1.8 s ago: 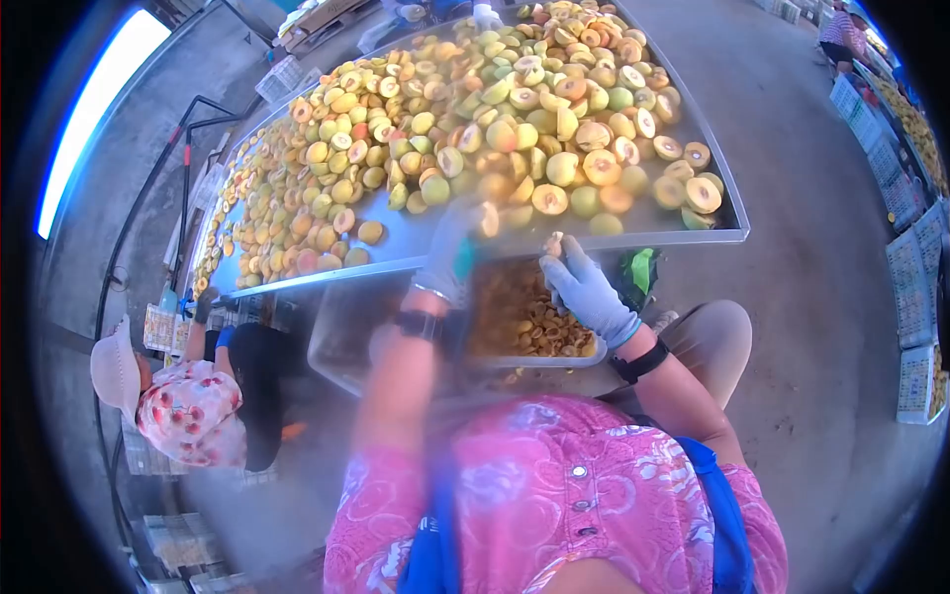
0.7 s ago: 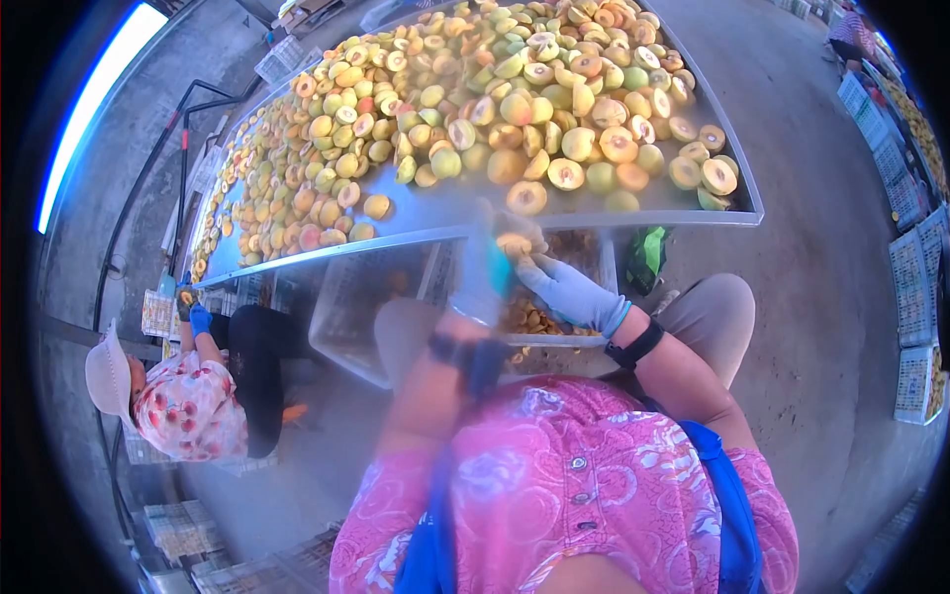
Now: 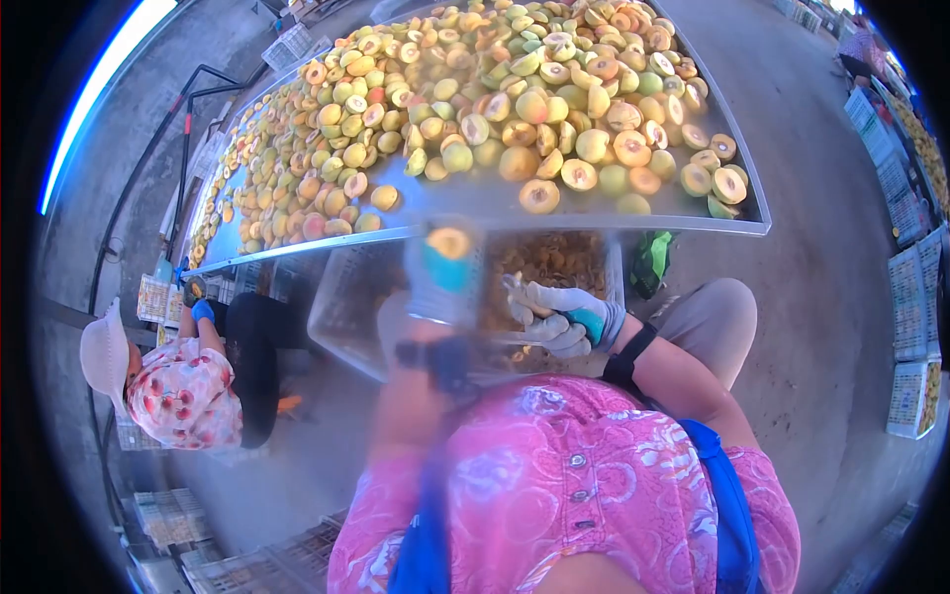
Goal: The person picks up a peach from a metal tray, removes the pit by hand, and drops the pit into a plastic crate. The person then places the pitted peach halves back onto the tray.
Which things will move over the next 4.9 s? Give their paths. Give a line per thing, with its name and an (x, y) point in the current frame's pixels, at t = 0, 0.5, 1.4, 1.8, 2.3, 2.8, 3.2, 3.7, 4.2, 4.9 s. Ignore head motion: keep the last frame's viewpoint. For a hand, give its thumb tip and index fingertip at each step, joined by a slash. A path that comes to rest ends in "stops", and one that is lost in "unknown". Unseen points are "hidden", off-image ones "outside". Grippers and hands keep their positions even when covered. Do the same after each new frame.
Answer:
small metal pitting knife: (514, 282) (533, 269) (566, 230) hidden hidden hidden hidden (542, 271) (545, 257) (567, 231)
yellow peach half: (539, 196) (539, 196) (541, 213) (556, 224) (556, 232) (548, 249) (544, 275) hidden hidden hidden
orange-yellow peach half: (518, 165) (518, 165) (518, 165) (518, 165) (518, 165) (518, 165) (518, 165) (518, 165) (524, 161) (533, 213)
left hand: (401, 221)/(438, 220) (537, 201)/(536, 166) (522, 199)/(547, 200) (543, 208)/(562, 207) (529, 199)/(554, 219) (514, 206)/(548, 230) (533, 227)/(554, 267) (399, 223)/(405, 218) (538, 183)/(531, 148) (536, 208)/(537, 195)
right hand: (534, 282)/(527, 317) (551, 260)/(538, 292) (561, 245)/(550, 247) (565, 245)/(552, 251) (561, 258)/(542, 272) (554, 265)/(537, 284) (542, 287)/(531, 314) (558, 269)/(545, 294) (559, 256)/(549, 286) (564, 242)/(551, 251)

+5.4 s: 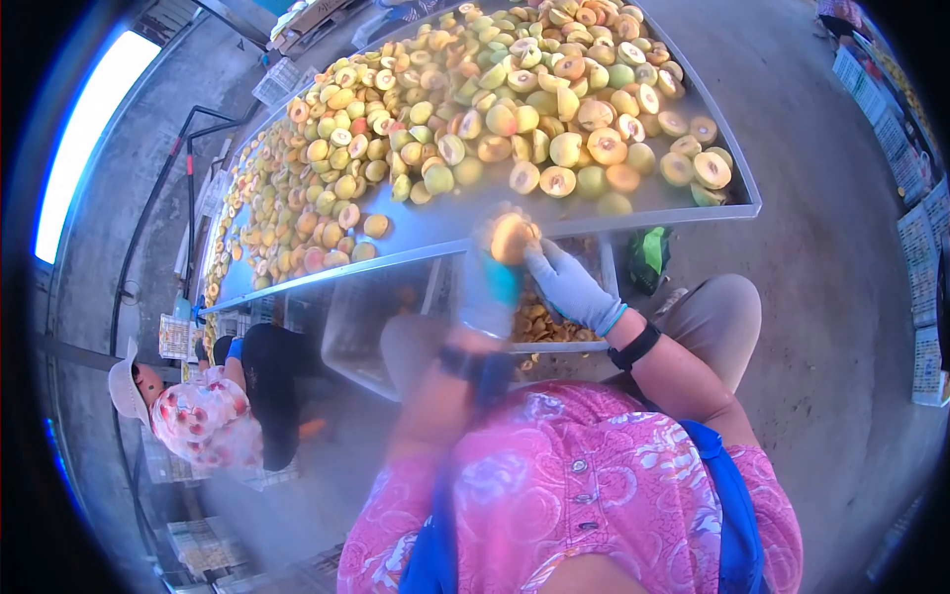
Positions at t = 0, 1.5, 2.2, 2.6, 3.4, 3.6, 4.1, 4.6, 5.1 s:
orange-yellow peach half: (512, 238) (497, 264) (474, 275) (467, 284) (475, 278) (467, 280) (456, 266) (454, 228) hidden
left hand: (492, 226)/(510, 211) (459, 239)/(496, 242) (439, 260)/(477, 258) (440, 277)/(468, 273) (448, 255)/(470, 264) (437, 261)/(464, 270) (419, 243)/(455, 240) (459, 214)/(474, 216) (460, 199)/(460, 189)
right hand: (529, 253)/(525, 255) (503, 287)/(497, 310) (474, 301)/(482, 316) (468, 314)/(471, 330) (461, 303)/(467, 322) (450, 309)/(453, 329) (464, 287)/(461, 310) (475, 244)/(486, 264) (539, 283)/(539, 277)

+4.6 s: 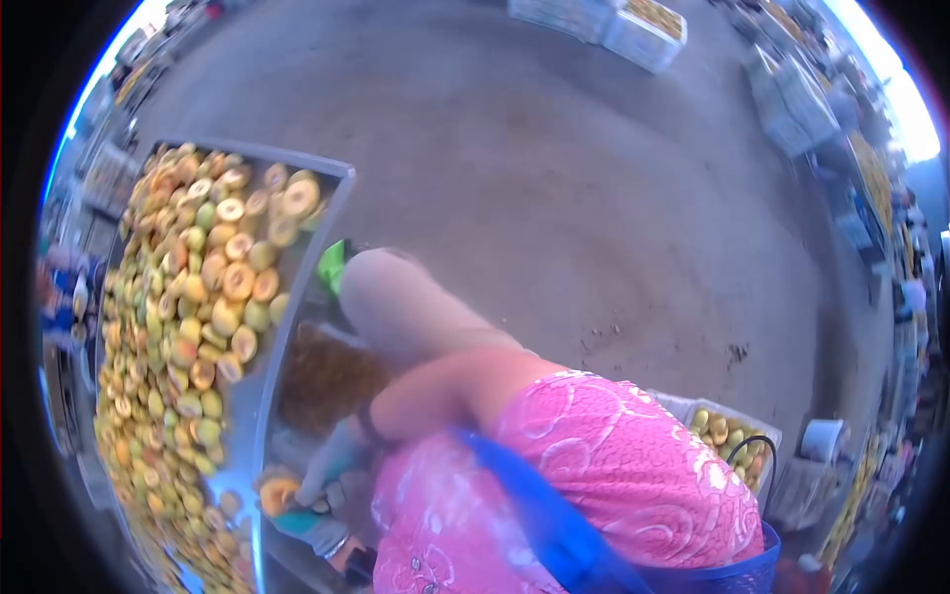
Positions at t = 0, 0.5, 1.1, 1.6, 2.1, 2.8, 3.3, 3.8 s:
small metal pitting knife: hidden hidden hidden hidden hidden (292, 412) (257, 447) hidden
yellow peach half: (230, 367) (230, 367) (230, 367) (230, 367) (230, 367) (231, 394) (250, 446) (262, 449)
left hand: (266, 484)/(272, 467) (251, 475)/(241, 465) (261, 398)/(238, 379) (253, 439)/(236, 425) (241, 438)/(229, 433) (228, 395)/(219, 391) (230, 468)/(232, 439) (253, 460)/(247, 441)
right hand: (300, 502)/(323, 501) (360, 437)/(354, 430) (330, 395)/(326, 378) (346, 350)/(344, 345) (322, 447)/(317, 431) (296, 428)/(297, 418) (264, 459)/(279, 460) (288, 460)/(291, 451)

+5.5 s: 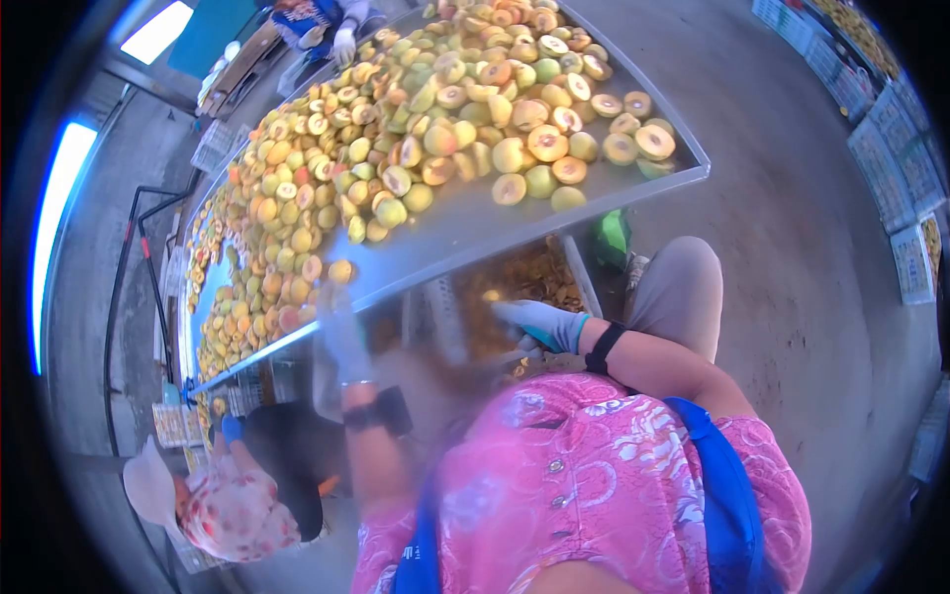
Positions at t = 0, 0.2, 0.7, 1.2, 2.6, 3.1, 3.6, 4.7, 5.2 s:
yellow peach half: (509, 189) (509, 189) (514, 192) (477, 234) (477, 285) (452, 288) hidden (423, 372) (433, 308)
left hand: (346, 290)/(338, 280) (447, 214)/(429, 198) (518, 197)/(499, 177) (444, 223)/(470, 208) (438, 261)/(481, 265) (418, 272)/(455, 284) (420, 294)/(456, 306) (385, 360)/(423, 362) (387, 301)/(422, 287)
right hand: (495, 305)/(495, 327) (492, 318)/(493, 326) (526, 332)/(521, 324) (536, 268)/(530, 273) (487, 304)/(490, 328) (471, 313)/(478, 332) (458, 326)/(461, 359) (438, 375)/(450, 407) (468, 318)/(476, 352)

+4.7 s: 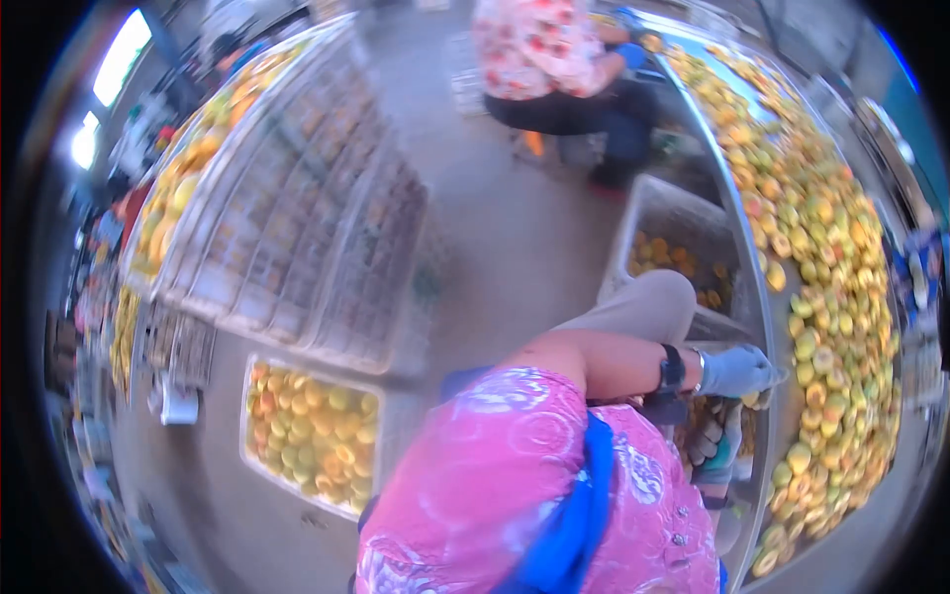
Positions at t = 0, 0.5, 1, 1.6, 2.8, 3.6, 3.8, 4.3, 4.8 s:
left hand: (779, 378)/(758, 399) (780, 357)/(777, 389) (795, 313)/(803, 296) (800, 369)/(806, 351) (794, 420)/(792, 431) (798, 419)/(791, 431) (803, 407)/(788, 432) (803, 422)/(777, 438) (798, 411)/(774, 435)
right hand: (741, 403)/(716, 406) (762, 436)/(746, 441) (764, 431)/(749, 428) (770, 441)/(754, 436) (770, 448)/(761, 433) (770, 445)/(760, 430) (772, 447)/(752, 431) (768, 448)/(750, 439) (765, 446)/(748, 440)

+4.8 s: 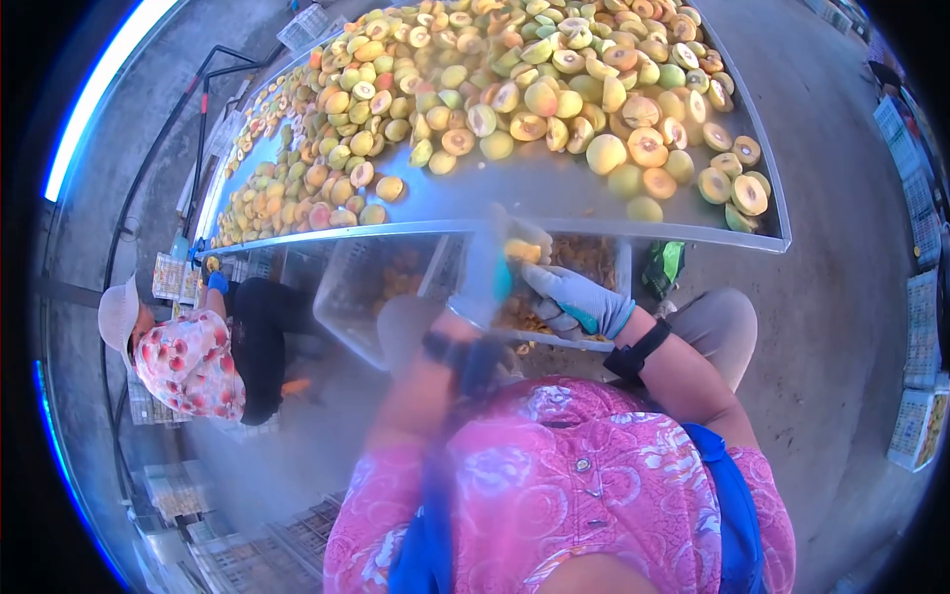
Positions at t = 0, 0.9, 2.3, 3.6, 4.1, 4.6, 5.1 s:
yellow peach half: (521, 251) (484, 266) hidden hidden hidden hidden hidden
yellow-green peach half: hidden hidden (443, 179) (529, 234) (528, 242) (533, 246) (535, 265)
left hand: (493, 209)/(533, 237) (454, 229)/(498, 248) (441, 179)/(448, 167) (487, 213)/(525, 212) (494, 205)/(533, 220) (495, 209)/(537, 230) (525, 220)/(547, 261)
right hand: (529, 272)/(520, 297) (504, 283)/(504, 310) (516, 253)/(503, 281) (543, 254)/(525, 262) (539, 264)/(519, 298) (541, 265)/(526, 290) (540, 281)/(533, 309)

